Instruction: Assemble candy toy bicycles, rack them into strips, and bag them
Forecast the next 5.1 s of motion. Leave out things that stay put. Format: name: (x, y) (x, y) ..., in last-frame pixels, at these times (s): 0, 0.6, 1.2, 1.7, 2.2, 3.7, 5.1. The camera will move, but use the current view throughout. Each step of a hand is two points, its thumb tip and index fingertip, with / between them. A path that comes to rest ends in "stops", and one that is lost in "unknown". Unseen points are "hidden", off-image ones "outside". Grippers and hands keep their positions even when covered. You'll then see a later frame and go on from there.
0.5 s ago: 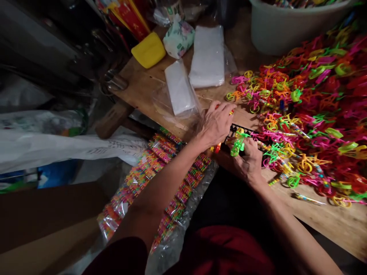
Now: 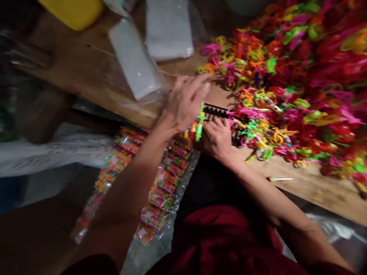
small candy tube with a pale cap: (278, 180) (283, 181) (277, 158) (297, 175) hidden (211, 111) hidden
yellow and green toy bicycle: hidden hidden (270, 145) (278, 164) (273, 136) (207, 103) (209, 94)
left hand: (212, 89)/(214, 81) (218, 106)/(212, 76) (222, 99)/(216, 74) (259, 139)/(265, 133) (229, 111)/(241, 102) (201, 96)/(213, 83) (212, 100)/(216, 83)
right hand: (203, 130)/(202, 132) (283, 184)/(281, 176) (264, 157)/(269, 163) (285, 177)/(282, 177) (251, 147)/(248, 152) (213, 117)/(210, 114) (245, 126)/(244, 125)

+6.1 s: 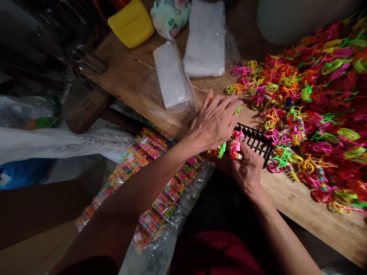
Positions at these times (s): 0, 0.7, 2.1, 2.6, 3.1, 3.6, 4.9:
small candy tube with a pale cap: (239, 157) (230, 158) (284, 178) (259, 146) (294, 177) (301, 188) (260, 149)
pink toy bicycle with red wheels: (236, 144) (231, 145) (230, 156) stops
green toy bicycle with pink and yellow wheels: (281, 160) (281, 160) (277, 163) (257, 135) (284, 158) (299, 157) (291, 157)
left hand: (237, 114)/(244, 104) (236, 149)/(241, 146) (257, 142)/(262, 111) (245, 124)/(251, 118) (245, 155)/(244, 141) (236, 154)/(236, 148) (237, 156)/(240, 127)
right hand: (233, 154)/(229, 143) (229, 155)/(226, 149) (283, 176)/(277, 164) (258, 147)/(253, 147) (281, 171)/(284, 174) (283, 169)/(282, 158) (251, 144)/(240, 141)

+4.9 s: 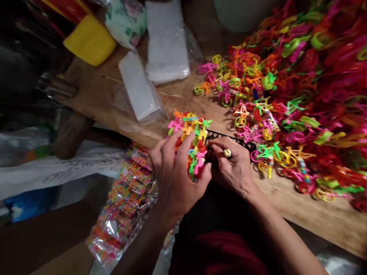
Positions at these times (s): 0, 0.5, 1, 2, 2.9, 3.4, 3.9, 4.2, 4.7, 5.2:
small candy tube with a pale cap: (228, 153) (275, 177) (288, 186) (272, 190) (224, 144) (220, 145) (219, 147) (217, 147) (217, 146) (275, 175)
green toy bicycle with pink and yellow wheels: (267, 153) (267, 153) (266, 159) (248, 168) (221, 133) (214, 136) (216, 135) (214, 135) (214, 134) hidden
left hand: (206, 163)/(198, 135) (204, 151)/(208, 120) (204, 150)/(207, 118) (242, 160)/(244, 159) (206, 127)/(212, 124) (204, 127)/(216, 115) unknown
right hand: (218, 148)/(208, 147) (263, 171)/(271, 169) (273, 176)/(271, 168) (240, 180)/(233, 180) (220, 145)/(218, 146) (220, 147)/(215, 145) (219, 148)/(215, 145) (218, 147)/(215, 143) (217, 143)/(214, 138) (281, 172)/(278, 166)

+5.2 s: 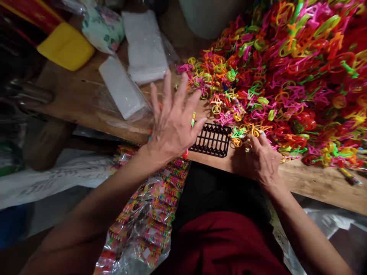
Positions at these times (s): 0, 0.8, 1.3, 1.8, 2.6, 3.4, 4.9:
small candy tube with a pale cap: (248, 150) (235, 148) hidden hidden (212, 161) (256, 149) (218, 147)
green toy bicycle with yellow wheels: (237, 136) (222, 149) (206, 143) (200, 145) (191, 155) (191, 155) hidden
orange toy bicycle with red wheels: hidden (257, 138) (257, 138) (257, 138) (257, 138) (247, 138) (212, 146)
left hand: (208, 119)/(202, 92) (197, 114)/(201, 101) (189, 112)/(195, 96) (189, 115)/(191, 98) (200, 129)/(202, 101) (221, 138)/(224, 108) (222, 127)/(227, 122)
right hand: (251, 145)/(249, 143) (220, 150)/(222, 147) (203, 149)/(201, 152) (203, 153)/(201, 155) (214, 152)/(209, 148) (247, 147)/(249, 144) (222, 142)/(218, 137)

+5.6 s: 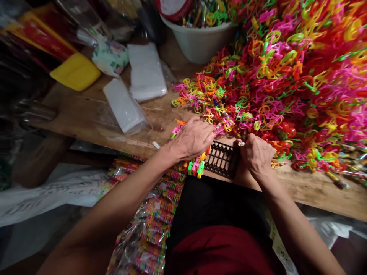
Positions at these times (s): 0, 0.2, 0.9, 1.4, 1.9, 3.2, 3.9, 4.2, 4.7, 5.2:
small candy tube with a pale cap: (241, 144) (256, 135) (246, 158) (243, 172) (224, 175) (227, 117) (265, 113) (243, 177) (248, 182) (256, 172)
green toy bicycle with red and yellow wheels: hidden hidden (234, 143) (228, 158) (216, 163) (206, 176) stops
yellow toy bicycle with green handlebars: hidden hidden hidden hidden hidden hidden (256, 94) (238, 159) (241, 163) (243, 152)
left hand: (214, 135)/(213, 135) (217, 136)/(214, 134) (216, 136)/(217, 131) (210, 142)/(215, 125) (207, 144)/(215, 125) (210, 168)/(210, 132) (218, 159)/(215, 123) (212, 146)/(213, 132) (211, 150)/(214, 135) (239, 158)/(236, 154)
right hand: (247, 142)/(248, 144) (245, 133)/(249, 140) (247, 155)/(239, 147) (227, 165)/(223, 161) (217, 169)/(212, 169) (232, 121)/(231, 121) (252, 108)/(251, 120) (243, 167)/(242, 167) (241, 170)/(240, 171) (238, 166)/(236, 167)

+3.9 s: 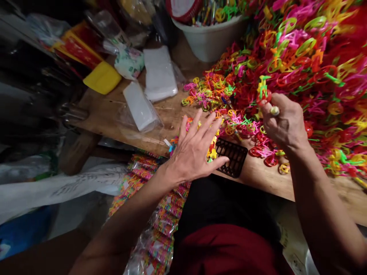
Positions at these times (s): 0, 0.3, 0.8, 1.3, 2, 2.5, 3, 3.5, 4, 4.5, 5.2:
small candy tube with a pale cap: (274, 111) (251, 177) (255, 183) (263, 172) (239, 163) (227, 158) (226, 162) (240, 145) (261, 140) (248, 152) (247, 160)
yellow toy bicycle with green handlebars: (263, 90) (245, 158) (248, 163) (247, 150) (244, 155) (221, 149) (216, 151) stops
pink toy bicycle with yellow wheels: hidden hidden hidden hidden hidden hidden hidden (237, 131) (247, 122) (243, 135) (234, 136)
left hand: (224, 158)/(221, 121) (218, 145)/(220, 131) (217, 148)/(221, 133) (244, 157)/(242, 153) (215, 138)/(227, 131) (209, 139)/(215, 138) (209, 139)/(217, 136) (217, 145)/(229, 143) (214, 139)/(223, 132) (213, 137)/(222, 132) (210, 130)/(225, 117)
right hand: (260, 106)/(260, 118) (251, 167)/(249, 167) (248, 170)/(248, 171) (244, 166)/(242, 166) (238, 161)/(235, 162) (229, 158)/(224, 155) (230, 154)/(223, 148) (243, 142)/(242, 141) (244, 134)/(245, 140) (243, 147)/(247, 150) (236, 157)/(235, 155)

